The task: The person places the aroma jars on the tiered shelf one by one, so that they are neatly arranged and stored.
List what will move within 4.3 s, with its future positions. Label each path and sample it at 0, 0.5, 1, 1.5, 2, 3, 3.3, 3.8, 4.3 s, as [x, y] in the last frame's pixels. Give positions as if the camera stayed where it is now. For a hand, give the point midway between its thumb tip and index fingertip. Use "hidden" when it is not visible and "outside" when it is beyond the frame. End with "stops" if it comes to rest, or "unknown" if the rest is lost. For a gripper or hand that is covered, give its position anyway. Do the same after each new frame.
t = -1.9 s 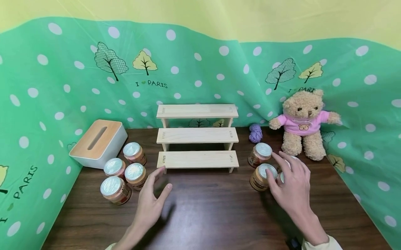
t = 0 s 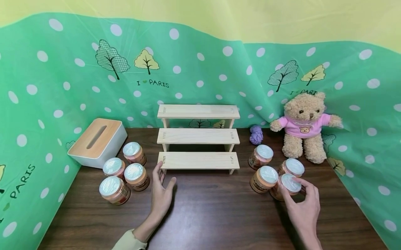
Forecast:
orange aroma jar with silver lid: [286, 187] [286, 187] [289, 187] [292, 186] [291, 180] [259, 160] [251, 157] [241, 150] [229, 143]
right hand: [295, 184] [297, 183] [303, 183] [309, 181] [307, 175] [272, 156] [263, 153] [251, 146] [238, 135]

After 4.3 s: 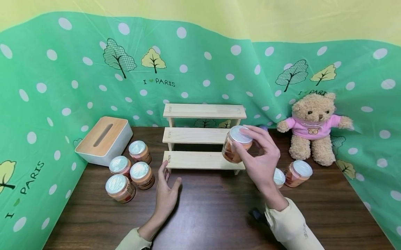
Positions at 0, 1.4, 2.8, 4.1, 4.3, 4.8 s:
orange aroma jar with silver lid: [237, 144] [209, 120] [191, 107] [184, 104] [183, 103] [182, 101]
right hand: [245, 136] [213, 110] [194, 97] [185, 96] [184, 96] [183, 94]

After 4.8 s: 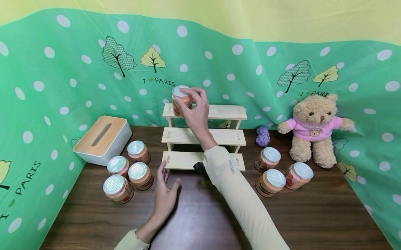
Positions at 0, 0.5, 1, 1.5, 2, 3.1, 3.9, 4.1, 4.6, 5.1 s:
right hand: [183, 94] [183, 92] [182, 92] [185, 93] [186, 94] [200, 102] [210, 119] [213, 124] [220, 135] [234, 144]

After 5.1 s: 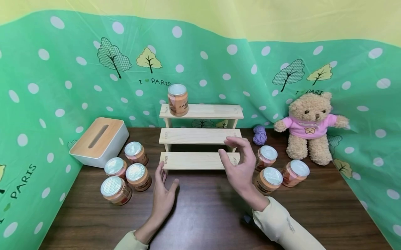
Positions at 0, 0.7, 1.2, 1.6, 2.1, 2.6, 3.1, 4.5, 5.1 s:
right hand: [230, 143] [246, 161] [259, 169] [266, 172] [274, 174] [278, 174] [278, 176] [276, 179] [276, 179]

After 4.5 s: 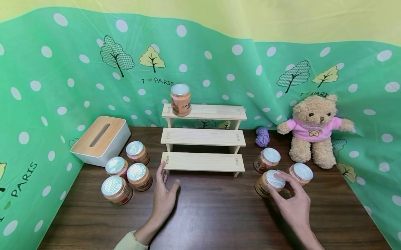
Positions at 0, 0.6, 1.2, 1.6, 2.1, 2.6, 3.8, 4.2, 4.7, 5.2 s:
orange aroma jar with silver lid and dark label: [269, 183] [269, 184] [272, 183] [272, 182] [271, 180] [266, 176] [257, 158] [253, 153] [247, 146] [243, 140]
right hand: [279, 182] [279, 182] [281, 181] [284, 181] [282, 179] [277, 173] [267, 154] [262, 147] [256, 139] [251, 133]

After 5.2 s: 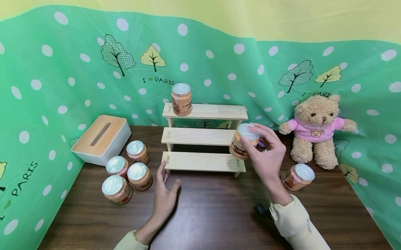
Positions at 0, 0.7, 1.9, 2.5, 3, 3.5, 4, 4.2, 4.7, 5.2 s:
orange aroma jar with silver lid and dark label: [244, 141] [238, 134] [227, 120] [222, 117] [219, 112] [216, 109] [214, 106] [212, 105] [211, 102] [210, 101]
right hand: [253, 133] [245, 125] [233, 110] [228, 107] [224, 101] [220, 98] [216, 95] [215, 94] [214, 92] [212, 91]

